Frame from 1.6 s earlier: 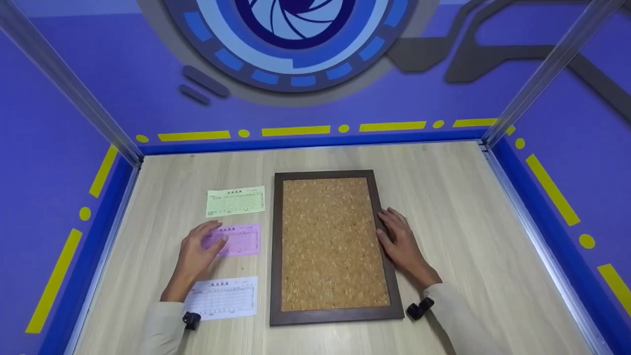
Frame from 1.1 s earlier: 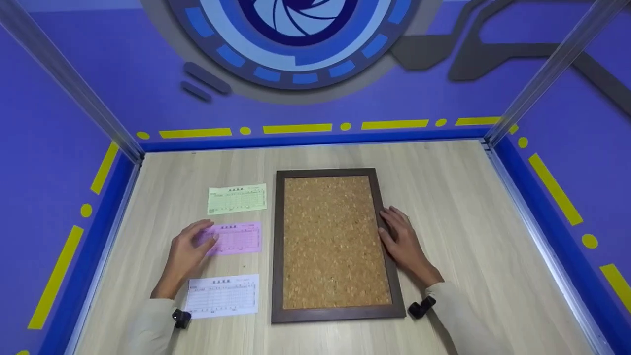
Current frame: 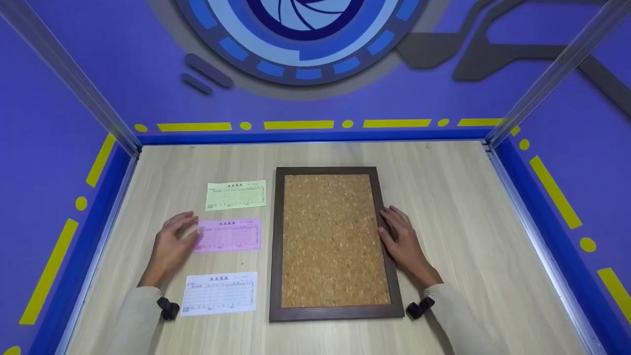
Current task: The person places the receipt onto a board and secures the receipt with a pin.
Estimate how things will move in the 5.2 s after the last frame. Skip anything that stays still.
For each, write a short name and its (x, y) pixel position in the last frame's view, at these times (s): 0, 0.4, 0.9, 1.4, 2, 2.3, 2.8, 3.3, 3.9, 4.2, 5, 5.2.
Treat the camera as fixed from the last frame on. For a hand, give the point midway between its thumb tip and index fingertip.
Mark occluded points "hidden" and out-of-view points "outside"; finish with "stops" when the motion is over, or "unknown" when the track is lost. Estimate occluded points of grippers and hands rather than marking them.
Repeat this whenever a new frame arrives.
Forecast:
pink paper receipt: (228, 236) (228, 236) (228, 236) (228, 235) (225, 235) (219, 231) (214, 232) (214, 230) (212, 226) (215, 224) (222, 219) (222, 217)
left hand: (203, 228) (204, 228) (203, 229) (205, 228) (199, 227) (192, 225) (189, 226) (188, 225) (185, 222) (187, 219) (194, 213) (194, 211)

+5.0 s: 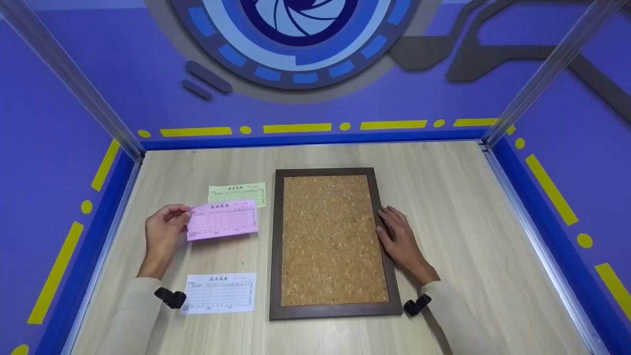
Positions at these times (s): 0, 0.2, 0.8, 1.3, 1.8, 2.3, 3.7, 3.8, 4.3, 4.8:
pink paper receipt: (223, 220) (223, 218) (228, 214) (225, 212) (234, 211) (234, 210) (255, 205) (257, 205) (265, 205) (271, 206)
left hand: (195, 214) (195, 212) (200, 208) (197, 205) (207, 203) (207, 202) (227, 196) (229, 196) (238, 196) (244, 197)
right hand: (380, 222) (380, 222) (380, 222) (381, 222) (381, 221) (376, 219) (350, 214) (347, 214) (336, 216) (329, 219)

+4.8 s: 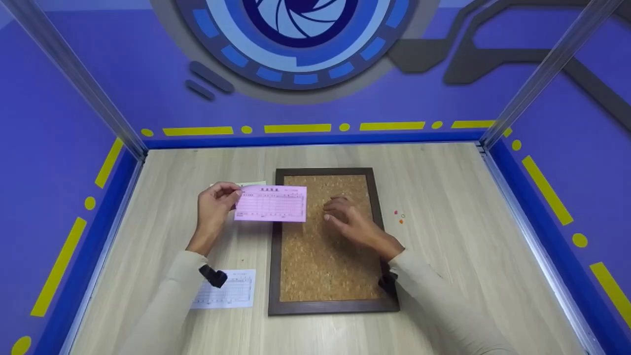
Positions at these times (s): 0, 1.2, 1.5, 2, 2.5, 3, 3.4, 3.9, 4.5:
pink paper receipt: (271, 203) (285, 202) (290, 201) (299, 199) (309, 199) (319, 202) (324, 204) stops
left hand: (244, 194) (259, 193) (263, 192) (272, 191) (283, 191) (293, 196) (299, 197) stops
right hand: (328, 217) (321, 216) (324, 219) (332, 215) (343, 216) (352, 217) (357, 219) stops

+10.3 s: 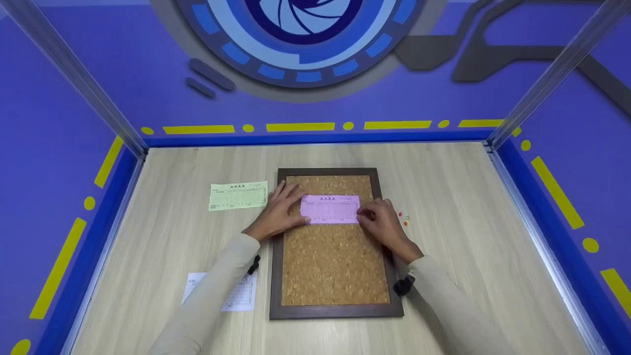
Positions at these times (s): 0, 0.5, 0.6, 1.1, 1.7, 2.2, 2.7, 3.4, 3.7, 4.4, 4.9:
right hand: (361, 219) (361, 219) (361, 219) (362, 220) (362, 220) (362, 221) (367, 220) (384, 217) (393, 216) (405, 220) (406, 221)

